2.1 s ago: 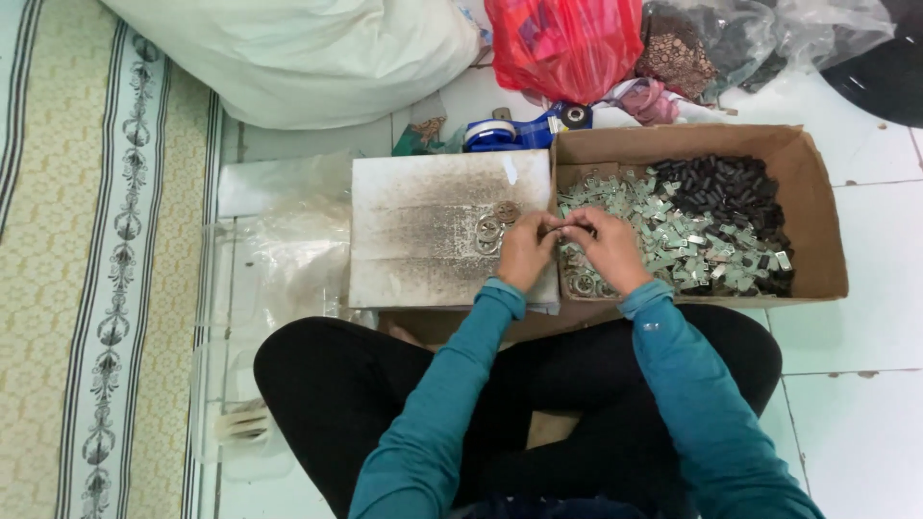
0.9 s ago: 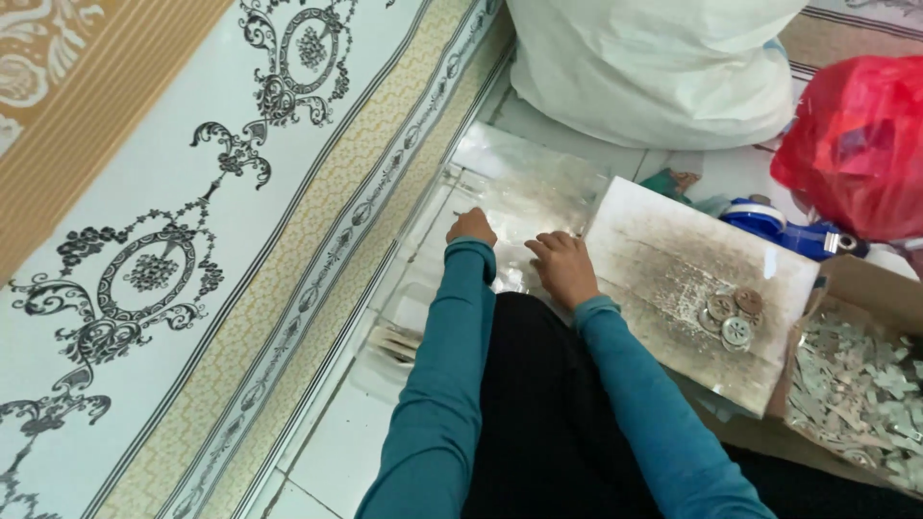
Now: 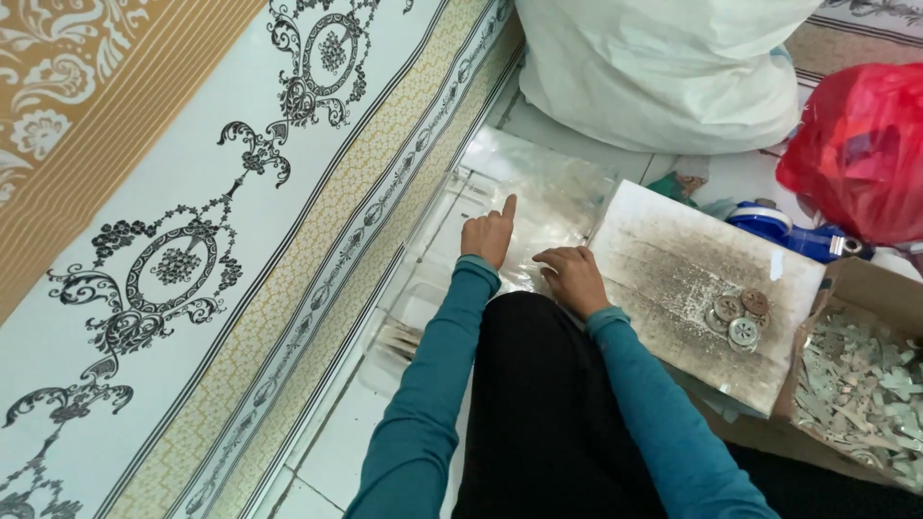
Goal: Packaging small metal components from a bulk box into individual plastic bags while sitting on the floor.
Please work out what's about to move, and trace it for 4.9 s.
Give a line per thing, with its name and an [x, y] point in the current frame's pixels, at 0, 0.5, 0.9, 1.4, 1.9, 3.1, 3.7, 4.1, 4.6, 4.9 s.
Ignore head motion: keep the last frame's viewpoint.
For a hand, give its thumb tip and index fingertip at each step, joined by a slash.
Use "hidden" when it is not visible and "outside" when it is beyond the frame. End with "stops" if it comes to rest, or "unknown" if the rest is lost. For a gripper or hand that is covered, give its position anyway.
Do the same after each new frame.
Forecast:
small clear plastic bag: [534, 238] [657, 281] [741, 315] [690, 303] [665, 299] [684, 298] [680, 323] [698, 322] [787, 297] [706, 303]
round metal disc: [754, 301] [754, 301] [754, 301] [754, 301] [754, 301] [754, 308] [742, 299] [687, 309] hidden hidden
left hand: [492, 229]/[510, 197] [651, 234]/[703, 222] [721, 255]/[762, 253] [691, 247]/[724, 243] [669, 243]/[699, 239] [677, 297]/[695, 300] [677, 299]/[702, 293] [689, 298]/[714, 285] [747, 274]/[796, 248] [692, 287]/[713, 270]
right hand: [542, 270]/[534, 260] [703, 235]/[684, 223] [777, 321]/[764, 313] [726, 327]/[718, 311] [670, 311]/[669, 305] [762, 301]/[763, 286] [761, 306]/[769, 297] [754, 308]/[754, 293] [728, 317]/[736, 298] [738, 306]/[743, 297]

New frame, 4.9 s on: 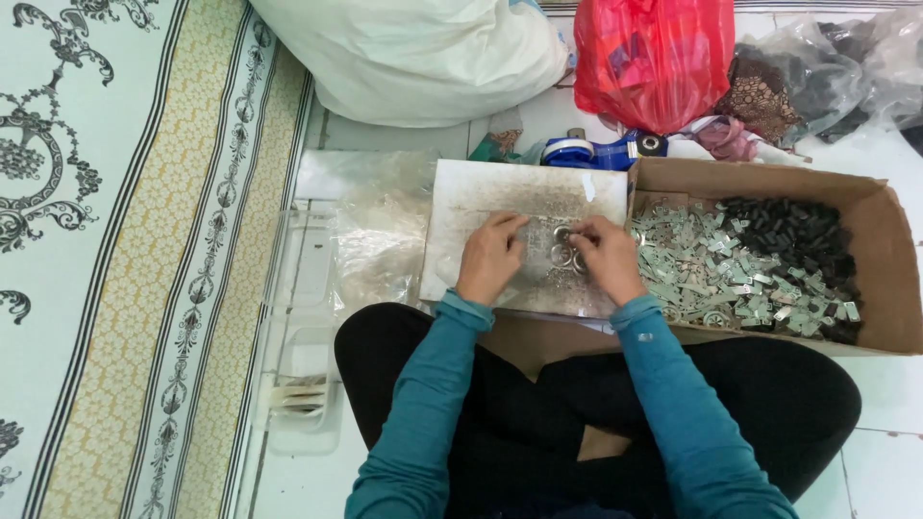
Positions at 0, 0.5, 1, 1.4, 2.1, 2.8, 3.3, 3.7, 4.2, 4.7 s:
small clear plastic bag: [534, 248] [532, 250] [547, 245] [541, 257] [560, 247] [565, 240] [565, 233] [571, 222] [542, 213] [562, 219]
left hand: [516, 239]/[528, 216] [506, 239]/[520, 212] [510, 243]/[534, 203] [530, 240]/[542, 213] [517, 241]/[544, 195] [546, 230]/[559, 199] [534, 227]/[556, 188] [544, 220]/[562, 186] [515, 194]/[527, 152] [531, 205]/[549, 161]
right hand: [572, 236]/[574, 226] [567, 229]/[564, 217] [562, 247]/[567, 236] [601, 221]/[606, 211] [591, 265]/[599, 252] [606, 207]/[603, 197] [594, 245]/[593, 225] [632, 192]/[635, 179] [580, 229]/[582, 214] [589, 261]/[597, 249]

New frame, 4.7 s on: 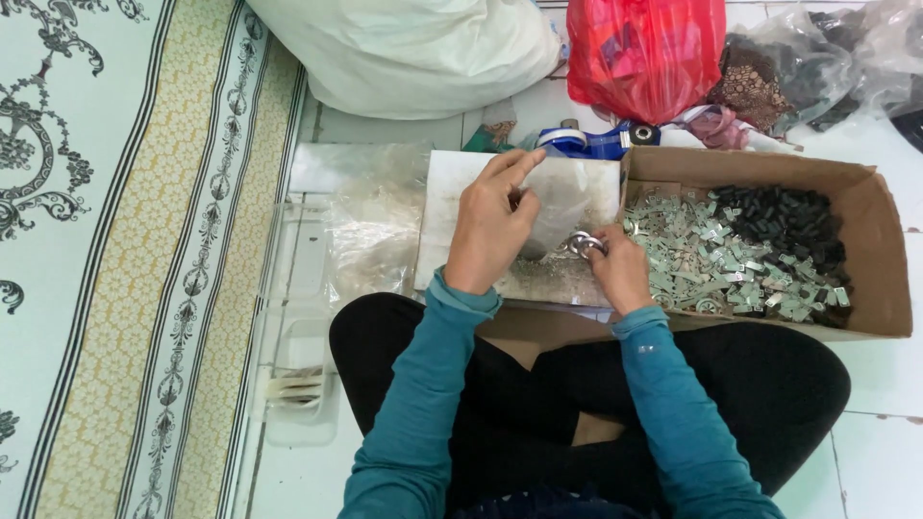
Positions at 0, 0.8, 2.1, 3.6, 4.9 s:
right hand: [584, 251]/[592, 239] [592, 197]/[592, 180] [555, 240]/[565, 222] [560, 232]/[573, 218] [556, 225]/[568, 210]

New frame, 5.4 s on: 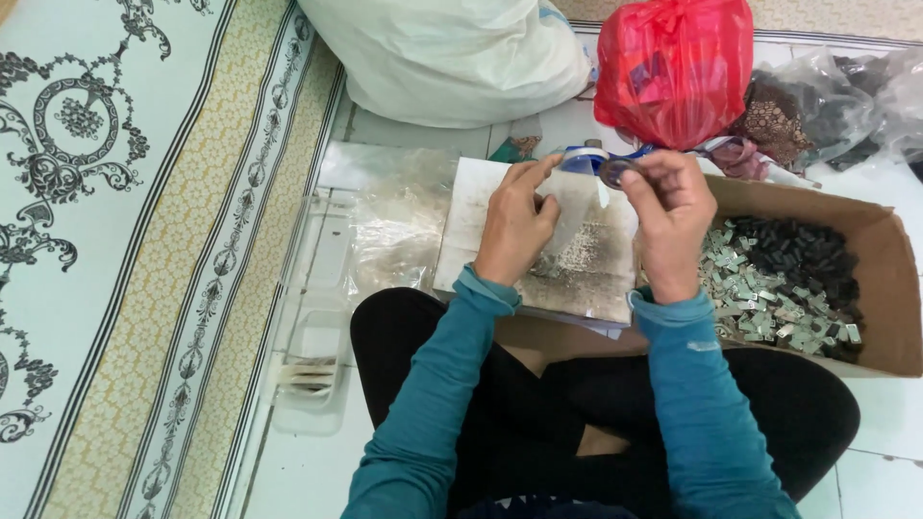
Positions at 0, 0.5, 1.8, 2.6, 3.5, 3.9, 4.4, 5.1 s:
small clear plastic bag: [570, 212] [539, 219] [557, 272] [561, 285] [566, 282] [563, 285] [565, 251] [560, 257]
left hand: [547, 198]/[558, 153] [519, 196]/[520, 149] [491, 211]/[496, 191] [567, 271]/[576, 252] [552, 262]/[560, 246] [561, 278]/[572, 258] [539, 285]/[549, 256] [529, 262]/[526, 235]
right hand: [625, 168]/[638, 155] [551, 250]/[571, 186] [567, 280]/[569, 269] [578, 305]/[574, 299] [583, 303]/[582, 299] [578, 311]/[578, 303] [589, 273]/[587, 271] [585, 278]/[578, 254]

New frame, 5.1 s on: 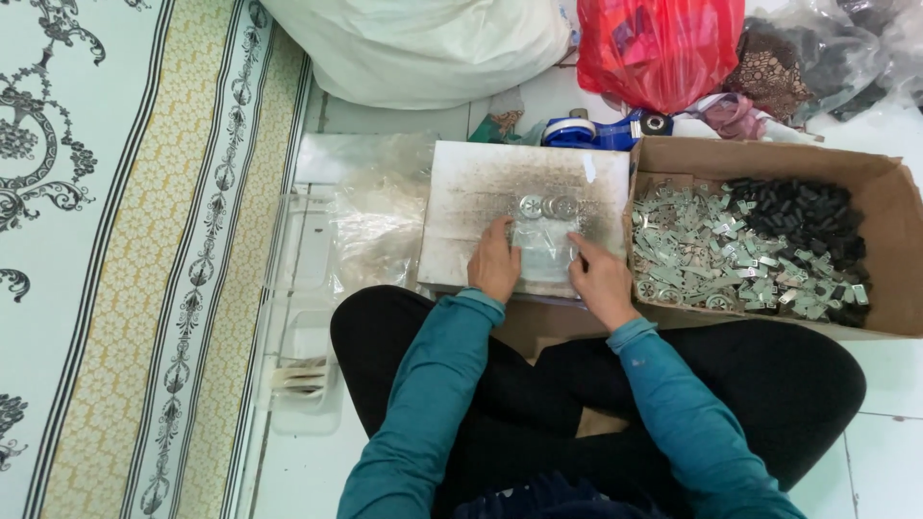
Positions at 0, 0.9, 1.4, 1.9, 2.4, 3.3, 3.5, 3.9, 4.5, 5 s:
small clear plastic bag: [545, 239] [547, 233] [547, 227] [548, 222] [547, 222] [547, 219] stops
left hand: [513, 248]/[509, 219] [529, 290]/[547, 247] [535, 254]/[546, 236] [521, 226]/[521, 207] [535, 249]/[544, 229] [540, 237]/[534, 238] [532, 226]/[531, 228] [522, 230]/[529, 227] [531, 234]/[528, 231] [527, 226]/[543, 222]
right hand: [573, 260]/[564, 235] [576, 254]/[567, 233] [565, 254]/[560, 243] [566, 233]/[582, 210] [553, 243]/[555, 232] [561, 240]/[564, 234] [571, 232]/[568, 233] [564, 231]/[561, 224] [564, 231]/[566, 229] [570, 218]/[570, 215]

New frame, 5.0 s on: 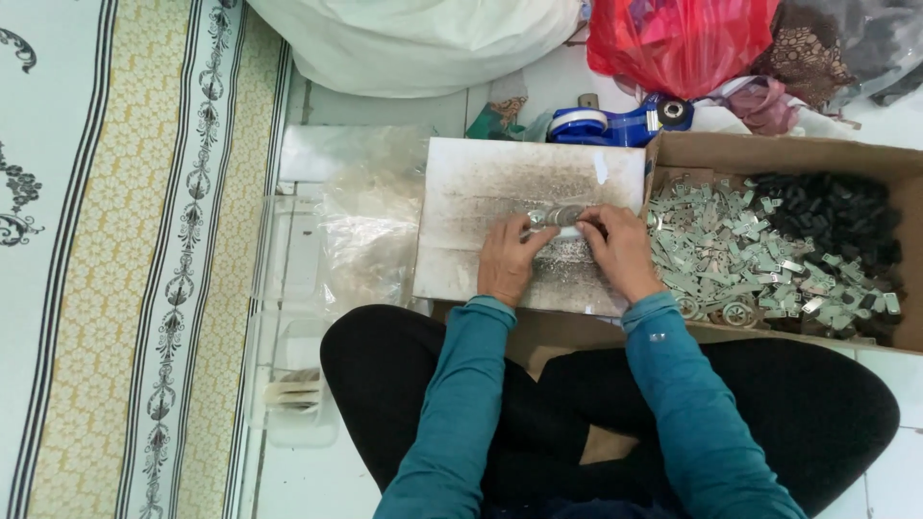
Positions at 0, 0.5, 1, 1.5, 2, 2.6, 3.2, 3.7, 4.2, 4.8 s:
piece of clear tape: hidden hidden hidden [641, 113] [650, 122] [649, 124] [666, 104] [564, 197] [541, 219] [563, 221]
right hand: [581, 225]/[581, 220] [624, 166]/[625, 165] [639, 113]/[637, 108] [637, 114]/[640, 111] [659, 110]/[673, 86] [662, 116]/[669, 106] [673, 96]/[681, 66] [577, 219]/[553, 177] [565, 215]/[531, 191] [562, 233]/[567, 152]

